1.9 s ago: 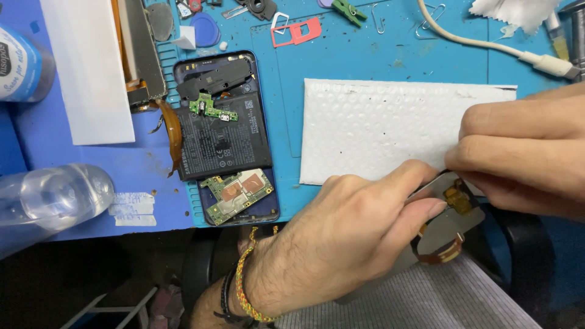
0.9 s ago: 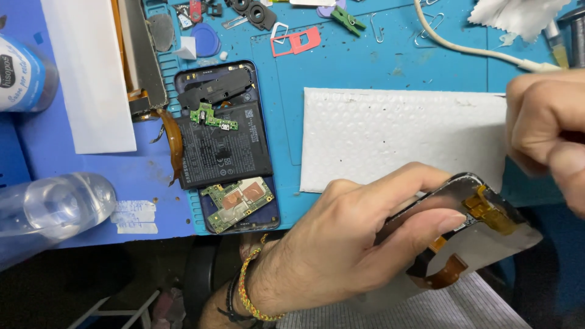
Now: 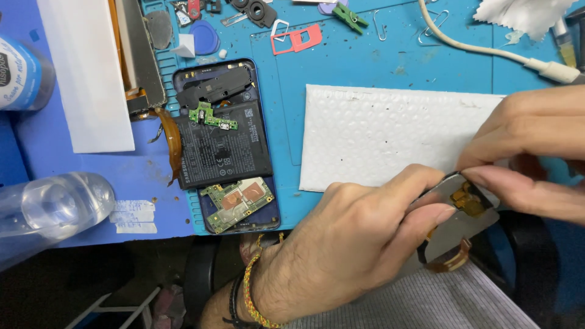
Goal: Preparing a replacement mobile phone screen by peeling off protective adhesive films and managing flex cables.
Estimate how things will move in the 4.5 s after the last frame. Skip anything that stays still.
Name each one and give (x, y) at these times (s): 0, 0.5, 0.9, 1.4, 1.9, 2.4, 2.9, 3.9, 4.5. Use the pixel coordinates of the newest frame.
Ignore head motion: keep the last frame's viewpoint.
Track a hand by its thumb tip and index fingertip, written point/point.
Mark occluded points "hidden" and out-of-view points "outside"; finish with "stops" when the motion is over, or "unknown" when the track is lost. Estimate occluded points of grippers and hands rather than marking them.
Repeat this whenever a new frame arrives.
left hand: (442, 215)/(438, 195) (443, 215)/(434, 199) (442, 217)/(443, 193) (438, 209)/(438, 180) (441, 211)/(428, 195) (444, 211)/(420, 205) (436, 210)/(437, 200) (439, 202)/(439, 177) (443, 203)/(441, 187)
right hand: (470, 174)/(467, 179) (460, 166)/(463, 169) (479, 138)/(506, 165) (463, 171)/(449, 167) (452, 160)/(459, 173) (456, 159)/(485, 179) (514, 128)/(515, 128) (458, 163)/(455, 159) (457, 160)/(467, 165)

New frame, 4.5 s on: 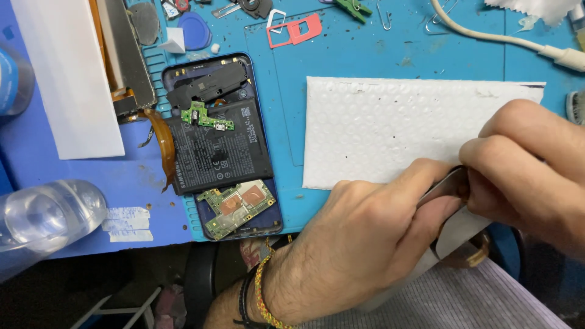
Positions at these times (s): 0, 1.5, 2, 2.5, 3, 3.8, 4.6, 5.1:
left hand: (451, 206)/(448, 187) (447, 213)/(449, 187) (448, 207)/(446, 182) (452, 207)/(447, 188) (449, 214)/(458, 190) (430, 195)/(416, 183) (433, 196)/(424, 169) (435, 195)/(426, 175)
right hand: (464, 158)/(473, 164) (485, 160)/(461, 145) (466, 173)/(460, 155) (465, 185)/(466, 155) (506, 156)/(517, 162) (485, 163)/(468, 159) (471, 153)/(458, 146) (468, 168)/(457, 155)

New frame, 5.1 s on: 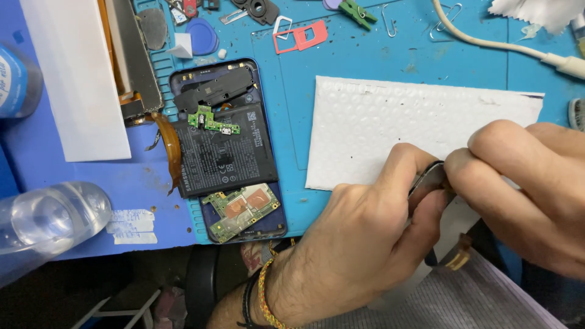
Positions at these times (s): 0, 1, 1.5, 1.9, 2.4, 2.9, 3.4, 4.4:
right hand: (471, 173)/(459, 161) (484, 132)/(529, 152) (477, 178)/(455, 162) (466, 173)/(460, 168) (480, 166)/(496, 165) (503, 123)/(506, 111) (476, 175)/(453, 166) (509, 152)/(503, 160)

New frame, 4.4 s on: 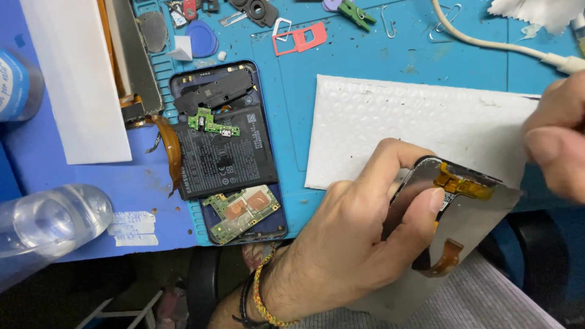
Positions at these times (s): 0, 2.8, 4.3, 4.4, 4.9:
replacement phone screen with orange flex cables: (435, 242) (427, 244) (429, 184) (427, 182) (423, 183)
left hand: (433, 200)/(427, 176) (448, 203)/(430, 199) (456, 186)/(430, 180) (457, 185)/(435, 171) (431, 184)/(434, 181)
right hand: (511, 149)/(505, 157) (502, 192)/(490, 182) (462, 171)/(491, 171) (456, 176)/(482, 170) (467, 172)/(473, 170)

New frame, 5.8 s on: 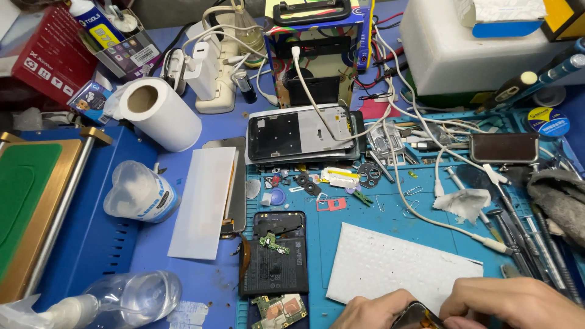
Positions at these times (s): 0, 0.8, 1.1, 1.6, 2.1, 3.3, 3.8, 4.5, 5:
replacement phone screen with orange flex cables: (419, 318) (419, 322) (420, 323) (423, 327) outside outside outside outside outside
left hand: (424, 317)/(413, 317) (433, 328)/(424, 308) (433, 328)/(422, 311) (428, 321)/(419, 318) (403, 304)/(407, 296) (410, 311)/(411, 301) (413, 316)/(413, 304) (413, 317)/(415, 311) (414, 319)/(397, 324)
right hand: (447, 316)/outside (456, 323)/outside (452, 326)/(464, 319) (469, 306)/(480, 316) (488, 285)/(460, 259) (450, 313)/(435, 288) (448, 315)/(448, 304) (489, 293)/(513, 300) (442, 292)/(440, 276)

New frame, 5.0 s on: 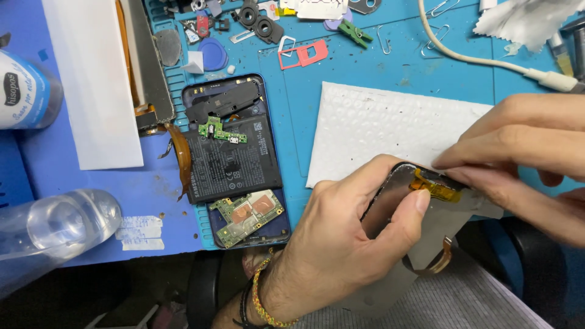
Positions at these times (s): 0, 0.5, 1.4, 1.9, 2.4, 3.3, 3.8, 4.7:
replacement phone screen with orange flex cables: (408, 242) (409, 243) (416, 244) (416, 198) (415, 207) (420, 240) (418, 242) (410, 198)
left hand: (421, 200)/(397, 208) (421, 200)/(411, 197) (417, 198)/(417, 185) (412, 189)/(416, 187) (416, 184)/(415, 182) (426, 169)/(424, 148) (422, 176)/(426, 145) (378, 139)/(340, 125)
right hand: (456, 156)/(457, 137) (452, 171)/(441, 165) (485, 159)/(470, 121) (447, 165)/(453, 165) (534, 119)/(517, 159) outside/(578, 54) (508, 131)/(482, 134) (443, 109)/(446, 128)

